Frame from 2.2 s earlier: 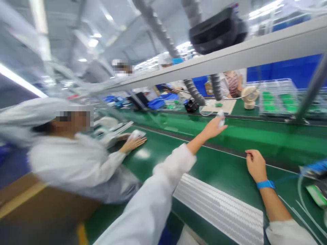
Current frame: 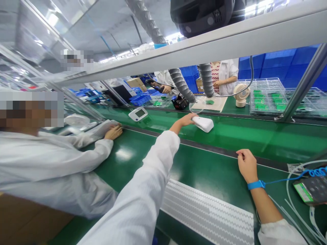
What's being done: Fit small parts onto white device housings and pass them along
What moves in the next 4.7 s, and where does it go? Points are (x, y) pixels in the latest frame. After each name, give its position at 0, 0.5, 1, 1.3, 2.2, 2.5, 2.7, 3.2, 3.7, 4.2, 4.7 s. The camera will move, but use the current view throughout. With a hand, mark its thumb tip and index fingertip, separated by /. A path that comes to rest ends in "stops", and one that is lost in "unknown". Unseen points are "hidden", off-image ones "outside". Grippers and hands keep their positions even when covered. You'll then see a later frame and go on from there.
white device housing with display: (203, 124) (199, 124) (195, 120) (192, 119) (166, 120) stops
white device housing with display: hidden hidden hidden hidden hidden (309, 169) (309, 169) (309, 169) (309, 169) (309, 169) (282, 141)
white sheet of small adhesive pads: (207, 212) (207, 212) (207, 212) (207, 212) (217, 215) (216, 198) (215, 199) (216, 193) (210, 191) (212, 195) (212, 195)
left hand: (196, 124)/(199, 118) (209, 116)/(202, 111) (198, 125)/(197, 113) (192, 122)/(189, 113) (203, 205)/(206, 189) (210, 194)/(210, 182) (203, 197)/(209, 183) (206, 196)/(211, 186) (204, 195)/(210, 186) (224, 173)/(227, 162) (279, 136)/(276, 123)
right hand: (240, 153)/(236, 154) (240, 154)/(236, 154) (240, 153)/(236, 154) (241, 153)/(237, 153) (239, 151)/(237, 148) (228, 164)/(227, 165) (219, 187)/(217, 190) (223, 191)/(221, 194) (221, 194)/(219, 194) (242, 185)/(244, 184) (237, 181)/(239, 180)

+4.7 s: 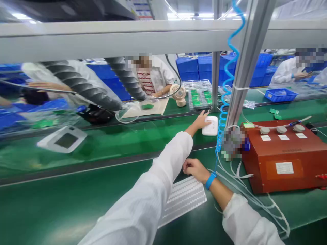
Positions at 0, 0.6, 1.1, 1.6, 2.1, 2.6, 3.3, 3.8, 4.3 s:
white device housing with display: (210, 126) (177, 145) (143, 189) (143, 185) (144, 183) (145, 182) (139, 189) (140, 189) (133, 187)
left hand: (212, 123)/(209, 114) (179, 135)/(177, 129) (168, 165)/(164, 158) (169, 165)/(164, 157) (169, 165)/(164, 157) (169, 165)/(164, 157) (167, 166)/(164, 158) (167, 165)/(164, 158) (162, 163)/(158, 155)
right hand: (183, 173)/(184, 172) (186, 176)/(187, 174) (181, 179)/(185, 178) (180, 178)/(183, 178) (182, 177)/(182, 178) (183, 177)/(185, 176) (178, 176)/(180, 170) (188, 179)/(180, 183) (186, 174)/(180, 172)

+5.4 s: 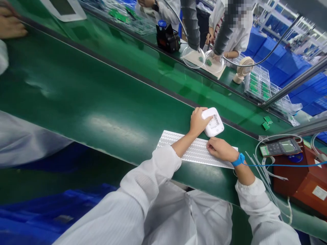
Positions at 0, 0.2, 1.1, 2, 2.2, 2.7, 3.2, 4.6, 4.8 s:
white device housing with display: (213, 122) (214, 125) stops
left hand: (210, 117)/(208, 110) (212, 119)/(211, 111) (213, 122)/(214, 114) (214, 122)/(215, 114) (214, 122)/(214, 114) (214, 120)/(215, 113) stops
right hand: (210, 149)/(208, 150) (214, 146)/(211, 146) (223, 115)/(222, 117) (222, 115)/(226, 115) (222, 116)/(224, 113) (225, 130)/(223, 130) (211, 151)/(211, 153) (215, 151)/(214, 152) (220, 144)/(219, 144)

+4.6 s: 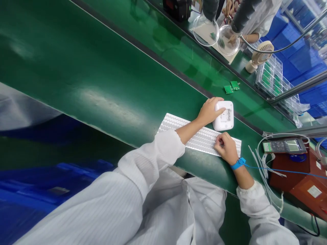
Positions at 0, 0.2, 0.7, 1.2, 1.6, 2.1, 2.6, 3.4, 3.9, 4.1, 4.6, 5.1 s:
right hand: (218, 143)/(217, 143) (225, 136)/(224, 136) (222, 131)/(220, 131) (223, 130)/(222, 132) (221, 133)/(216, 132) (224, 136)/(219, 134) (218, 137)/(212, 133) (213, 142)/(211, 142) (213, 140)/(212, 141) (214, 142)/(213, 142) (214, 142)/(212, 144) (214, 140)/(210, 140)

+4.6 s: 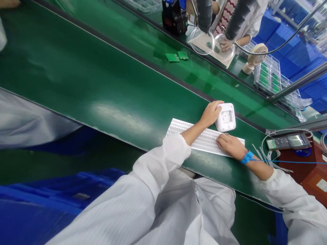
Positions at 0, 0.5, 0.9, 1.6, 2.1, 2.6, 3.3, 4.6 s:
white device housing with display: (226, 117) (225, 117) (225, 116) (228, 117) (228, 115) (228, 115) (231, 117) (227, 124)
left hand: (219, 107)/(225, 103) (219, 106)/(225, 103) (219, 106)/(225, 103) (218, 118)/(226, 110) (217, 118)/(225, 110) (217, 119)/(225, 111) (220, 118)/(224, 112) (225, 124)/(227, 108)
right hand: (218, 142)/(217, 144) (218, 140)/(214, 140) (216, 141)/(214, 143) (230, 117)/(229, 119) (229, 116)/(227, 118) (227, 119)/(226, 119) (231, 121)/(224, 119) (229, 112)/(226, 112)

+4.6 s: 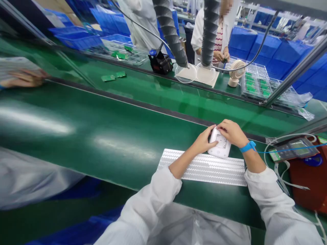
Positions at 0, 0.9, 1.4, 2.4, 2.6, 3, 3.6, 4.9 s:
right hand: (219, 129)/(216, 130) (218, 129)/(217, 130) (218, 130)/(218, 131) (218, 130)/(219, 129) (218, 128)/(219, 128) (215, 128)/(215, 126) (216, 131)/(215, 127) (226, 127)/(224, 122)

